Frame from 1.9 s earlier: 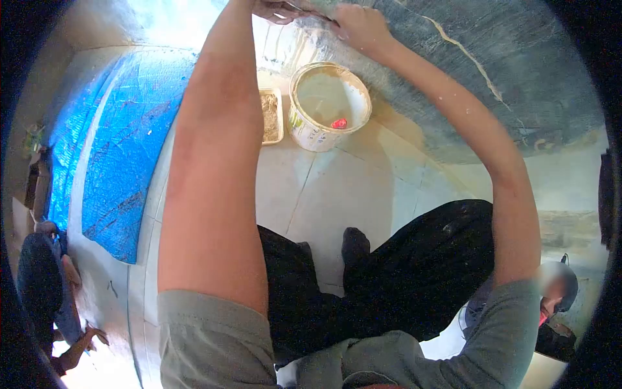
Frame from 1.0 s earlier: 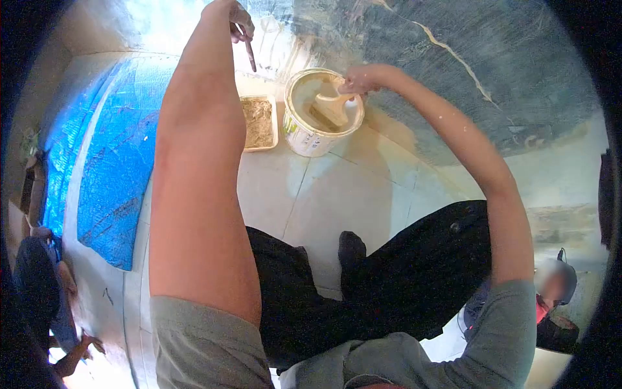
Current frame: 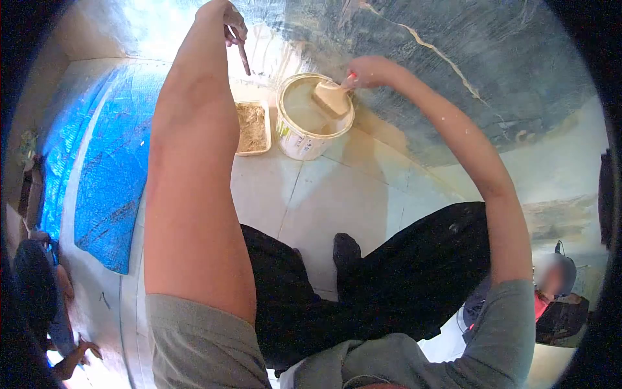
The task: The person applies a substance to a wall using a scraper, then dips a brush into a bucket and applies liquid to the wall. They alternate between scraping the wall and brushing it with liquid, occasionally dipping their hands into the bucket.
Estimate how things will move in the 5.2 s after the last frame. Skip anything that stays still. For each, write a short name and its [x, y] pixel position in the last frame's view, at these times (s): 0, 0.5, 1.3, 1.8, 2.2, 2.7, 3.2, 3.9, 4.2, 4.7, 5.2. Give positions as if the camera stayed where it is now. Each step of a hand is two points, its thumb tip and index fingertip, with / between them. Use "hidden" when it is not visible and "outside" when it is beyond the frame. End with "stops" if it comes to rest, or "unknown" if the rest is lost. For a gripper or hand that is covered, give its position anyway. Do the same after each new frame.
wide paintbrush with red-tipped handle: [336, 93] [337, 94] [329, 116] [323, 125] [330, 122] [314, 117] [335, 30] hidden hidden outside outside
thin dark scraper: [243, 56] [245, 56] [244, 58] [239, 59] [242, 61] [246, 61] [251, 59] [255, 63] [253, 66] [250, 68] [246, 66]
left hand: [247, 41]/[240, 43] [242, 40]/[239, 42] [242, 41]/[238, 44] [239, 43]/[235, 46] [241, 45]/[237, 49] [246, 46]/[242, 49] [253, 44]/[248, 47] [256, 48]/[251, 52] [254, 50]/[251, 53] [250, 52]/[247, 55] [247, 50]/[243, 53]
right hand: [342, 89]/[358, 84] [351, 92]/[356, 84] [339, 117]/[347, 107] [335, 136]/[326, 136] [340, 148]/[315, 137] [317, 129]/[307, 119] [350, 40]/[347, 37] unknown

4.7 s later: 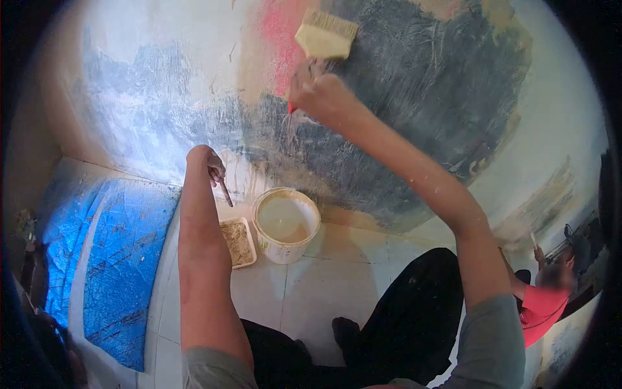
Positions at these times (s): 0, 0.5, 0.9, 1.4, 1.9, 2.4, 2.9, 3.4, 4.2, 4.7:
wide paintbrush with red-tipped handle: [321, 49] [300, 121] [290, 153] [299, 150] [296, 175] [276, 215] [278, 218] [280, 217] [292, 219] [292, 219]
thin dark scraper: [225, 192] [221, 191] [225, 188] [225, 184] [223, 185] [218, 188] [221, 190] [221, 189] [271, 143] [296, 114]
left hand: [223, 177]/[221, 180] [220, 176]/[217, 179] [222, 173]/[219, 175] [223, 171]/[221, 173] [222, 169]/[218, 172] [213, 176]/[209, 176] [217, 176]/[212, 178] [216, 174]/[212, 177] [248, 147]/[256, 140] [285, 113]/[289, 114]
right hand: [311, 83]/[309, 67] [293, 160]/[290, 144] [290, 177]/[284, 163] [306, 128]/[310, 127] [304, 149]/[306, 149] [274, 213]/[279, 207] [276, 216]/[278, 209] [278, 210]/[283, 205] [277, 189]/[275, 173] [313, 135]/[312, 125]

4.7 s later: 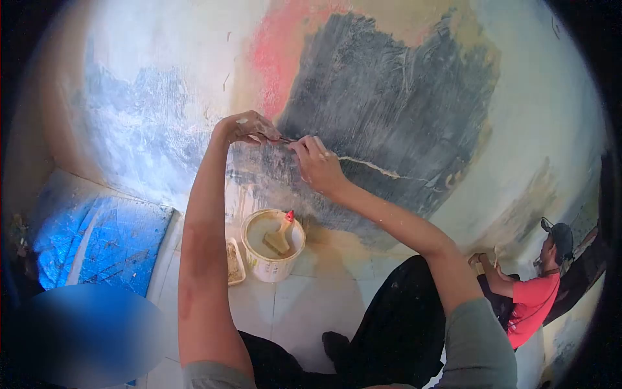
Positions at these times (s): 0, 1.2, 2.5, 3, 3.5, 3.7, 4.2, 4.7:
thin dark scraper: [282, 139] [306, 140] [287, 188] [261, 252] [262, 254] [262, 247] [269, 238] [286, 62]
left hand: [272, 138]/[275, 139] [309, 122]/[301, 120] [253, 158]/[256, 163] [209, 208]/[203, 211] [222, 202]/[217, 206] [221, 195]/[216, 197] [216, 181]/[211, 185] [225, 179]/[221, 183]
right hand: [297, 158]/[296, 148] [306, 139]/[301, 132] [280, 187]/[290, 192] [265, 255]/[263, 251] [259, 252]/[260, 251] [261, 245]/[265, 245] [269, 245]/[271, 239] [298, 89]/[297, 67]

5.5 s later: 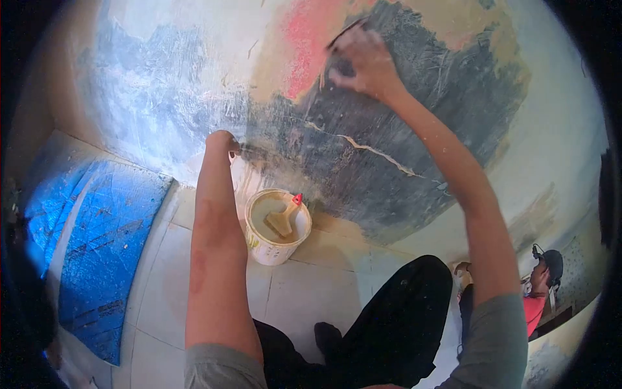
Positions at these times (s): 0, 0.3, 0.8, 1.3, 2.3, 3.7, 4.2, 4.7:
thin dark scraper: [344, 34] [326, 60] [316, 63] [316, 74] [327, 62] [319, 73] [288, 145] hidden
left hand: [238, 155]/[232, 157] [240, 152]/[232, 153] [240, 150]/[232, 151] [242, 152]/[237, 154] [242, 153]/[235, 155] [242, 150]/[236, 153] [275, 129]/[270, 143] [245, 165]/[237, 164]
right hand: [337, 70]/[337, 48] [338, 75]/[330, 51] [329, 75]/[325, 50] [334, 71]/[333, 50] [342, 66]/[339, 48] [332, 62]/[328, 46] [322, 109]/[315, 86] [301, 203]/[298, 194]

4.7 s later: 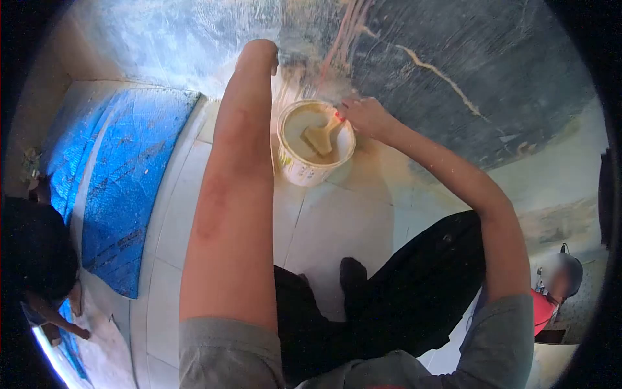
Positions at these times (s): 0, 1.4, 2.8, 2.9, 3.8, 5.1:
thin dark scraper: hidden [326, 131] [351, 180] [353, 184] [364, 16] outside
white plastic bucket: [315, 142] [357, 177] stops
left hand: [279, 73]/[270, 72] [318, 133]/[320, 131] [350, 147]/[356, 132] [349, 143]/[356, 131] [373, 9]/[365, 5] outside
right hand: [345, 119]/[342, 109] [398, 152]/[386, 142] [347, 188]/[342, 180] [350, 183]/[352, 178] [417, 8]/[427, 15] outside

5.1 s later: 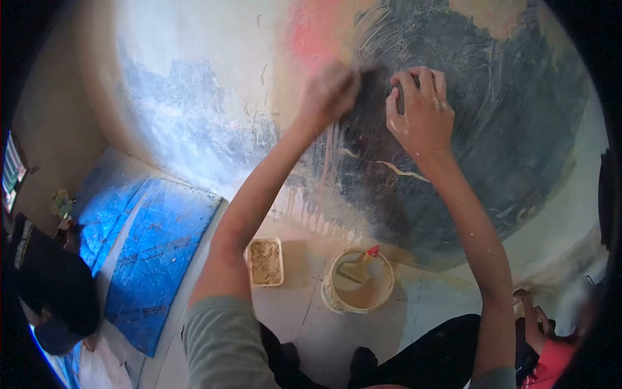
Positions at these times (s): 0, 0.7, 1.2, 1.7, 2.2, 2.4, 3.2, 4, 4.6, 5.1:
thin dark scraper: [354, 83] [372, 69] [343, 38] [328, 27] [332, 29] [354, 53] [366, 67] [339, 47] [347, 49] [316, 35]
left hand: [355, 77]/[351, 77] [361, 71]/[359, 66] [345, 37]/[338, 39] [340, 41]/[333, 43] [341, 41]/[340, 38] [351, 57]/[344, 57] [360, 65]/[353, 65] [339, 52]/[335, 51] [345, 60]/[342, 57] [321, 37]/[317, 36]
right hand: [398, 92]/[402, 85] [445, 113]/[447, 79] [441, 124]/[441, 87] stops

